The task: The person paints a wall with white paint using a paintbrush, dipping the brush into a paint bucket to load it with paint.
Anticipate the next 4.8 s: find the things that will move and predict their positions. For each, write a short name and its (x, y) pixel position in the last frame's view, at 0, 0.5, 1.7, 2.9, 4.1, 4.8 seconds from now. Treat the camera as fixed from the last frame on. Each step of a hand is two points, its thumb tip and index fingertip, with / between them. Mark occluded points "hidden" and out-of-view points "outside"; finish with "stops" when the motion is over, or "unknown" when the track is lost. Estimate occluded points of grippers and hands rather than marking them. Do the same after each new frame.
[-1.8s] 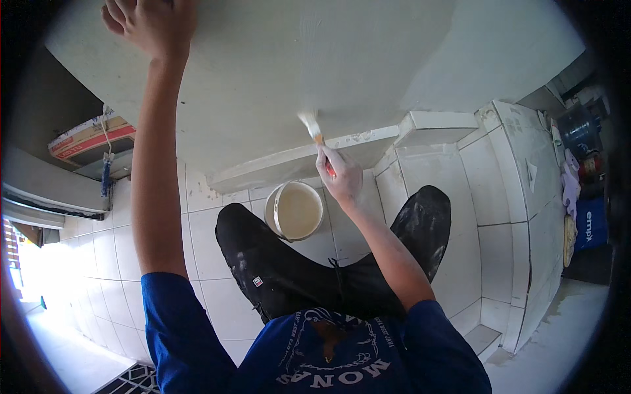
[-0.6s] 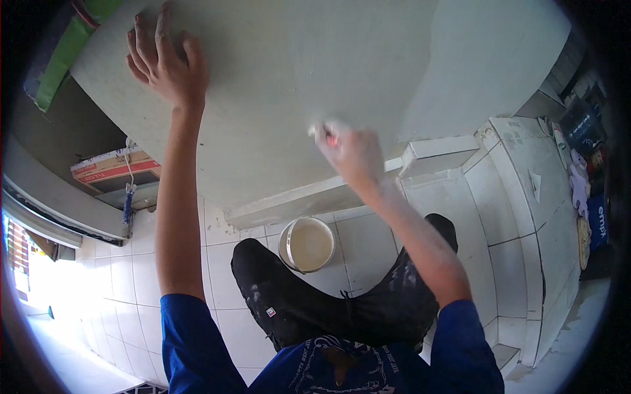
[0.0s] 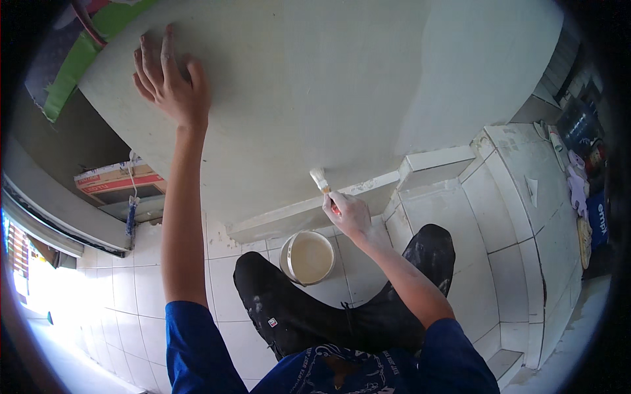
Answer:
paintbrush with red-tipped handle: (326, 191) (336, 52) (331, 5) (328, 7) (429, 11) (360, 20)
right hand: (327, 194)/(333, 201) (335, 64)/(347, 82) (326, 28)/(331, 13) (332, 23)/(334, 18) (430, 22)/(429, 28) (368, 37)/(373, 37)

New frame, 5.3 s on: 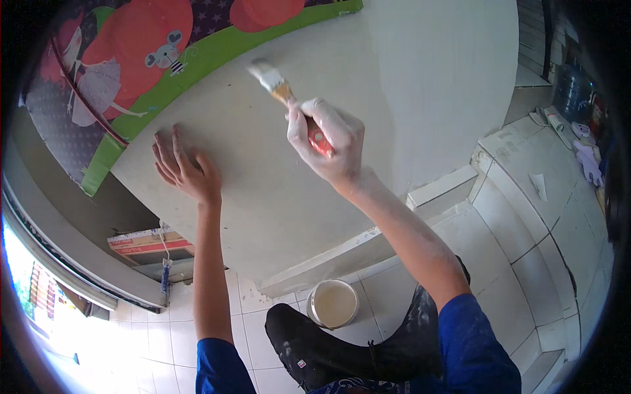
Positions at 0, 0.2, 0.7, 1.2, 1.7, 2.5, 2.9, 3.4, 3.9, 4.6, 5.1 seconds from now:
paintbrush with red-tipped handle: (289, 100) (291, 107) (297, 126) (288, 104) (301, 94) (346, 118) (355, 114) (361, 188) (386, 210) (340, 216) (326, 206)
right hand: (291, 115)/(296, 117) (298, 117)/(302, 118) (301, 131)/(309, 137) (294, 122)/(302, 127) (306, 113)/(310, 118) (354, 122)/(360, 131) (364, 121)/(372, 131) (396, 176)/(381, 189) (405, 210)/(396, 210) (346, 226)/(334, 212) (343, 227)/(335, 214)

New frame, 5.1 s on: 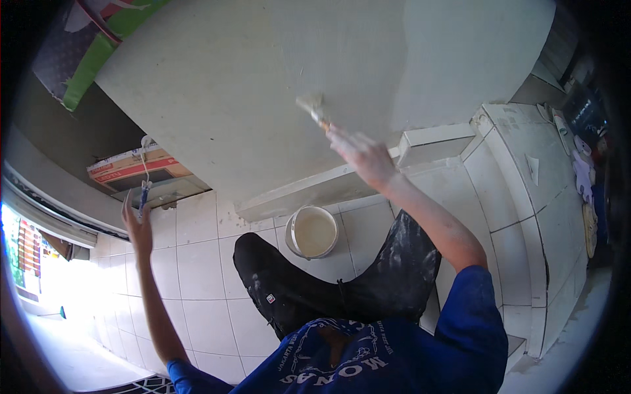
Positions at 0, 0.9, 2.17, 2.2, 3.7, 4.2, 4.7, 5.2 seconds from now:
paintbrush with red-tipped handle: (324, 124) (332, 204) hidden hidden hidden hidden hidden hidden
white paint bucket: (312, 232) (312, 232) (307, 237) (306, 237) (303, 243) stops
left hand: (143, 204)/(129, 190) (206, 123)/(188, 105) (287, 238)/(280, 240) (287, 237)/(279, 239) (287, 239)/(282, 230) (292, 243)/(286, 233) (287, 240)/(281, 228) (283, 238)/(278, 229)
right hand: (339, 149)/(333, 134) (338, 207)/(335, 201) (312, 244)/(314, 241) (311, 243)/(313, 241) (312, 247)/(307, 245) (305, 250)/(299, 245) (315, 246)/(313, 244) (308, 245)/(305, 243)

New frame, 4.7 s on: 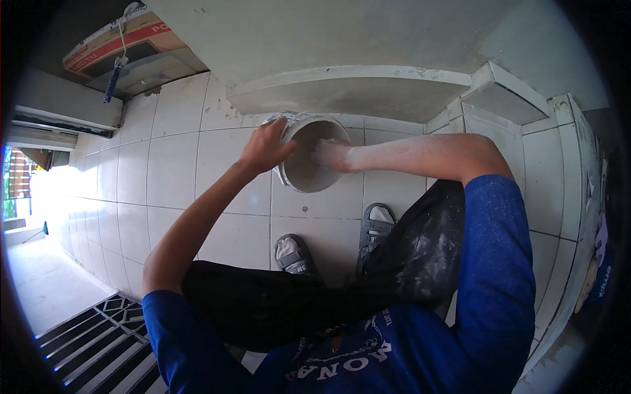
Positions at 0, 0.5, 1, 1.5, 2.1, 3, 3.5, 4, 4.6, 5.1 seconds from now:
paintbrush with red-tipped handle: hidden hidden (298, 148) (294, 132) (298, 136) (302, 142) hidden hidden (287, 137) (280, 131)
left hand: (290, 142)/(284, 124) (285, 138)/(280, 124) (281, 135)/(276, 123) (282, 133)/(278, 119) (287, 137)/(283, 124) (275, 129)/(268, 123) (273, 130)/(268, 123) (272, 129)/(268, 120) stops
right hand: (323, 160)/(321, 157) (314, 156)/(310, 153) (303, 151)/(298, 147) (301, 143)/(295, 138) (293, 152)/(291, 148) (316, 159)/(309, 154) (299, 155)/(298, 153) (300, 146)/(298, 141) (296, 150)/(291, 144) (293, 149)/(285, 142)

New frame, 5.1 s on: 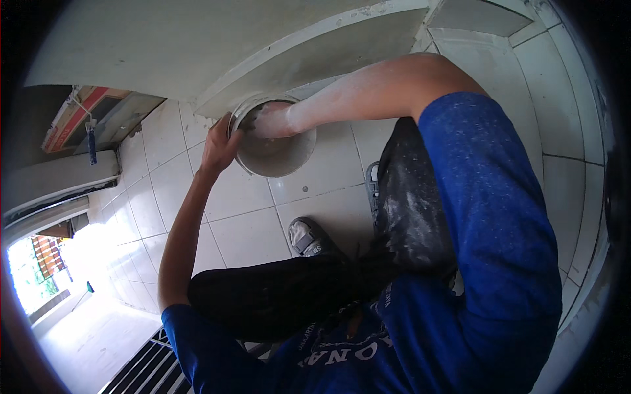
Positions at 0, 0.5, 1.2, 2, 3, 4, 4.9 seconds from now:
paintbrush with red-tipped handle: (251, 125) (260, 130) (273, 137) (276, 96) hidden hidden hidden
white paint bucket: (273, 136) (276, 137) (273, 133) (267, 116) (296, 116) stops
left hand: (238, 130)/(233, 117) (242, 131)/(236, 121) (239, 128)/(233, 119) (234, 121)/(231, 121) (258, 120)/(260, 128) (268, 125)/(262, 124) (269, 128)/(261, 123)
right hand: (270, 137)/(261, 133) (283, 144)/(277, 145) (289, 139)/(285, 138) (282, 84)/(284, 92) unknown

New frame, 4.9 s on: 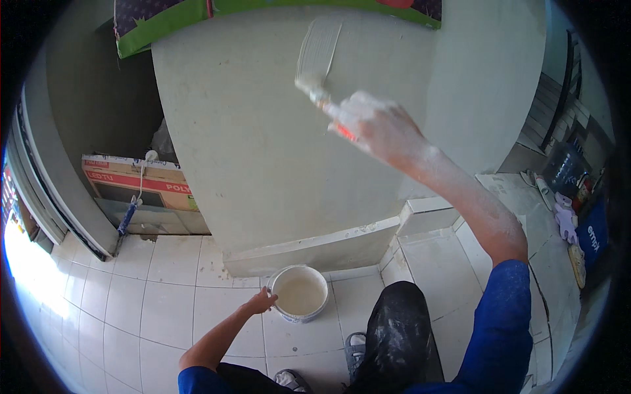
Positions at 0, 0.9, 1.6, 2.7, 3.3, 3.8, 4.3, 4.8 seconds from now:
paintbrush with red-tipped handle: (328, 106) (330, 124) (344, 94) (338, 90) (332, 58) (322, 147) (314, 192) (341, 89)
right hand: (341, 121)/(336, 100) (338, 140)/(331, 124) (352, 117)/(349, 95) (353, 98)/(346, 77) (337, 91)/(333, 68) (329, 159)/(325, 146) (321, 210)/(316, 193) (347, 117)/(343, 99)

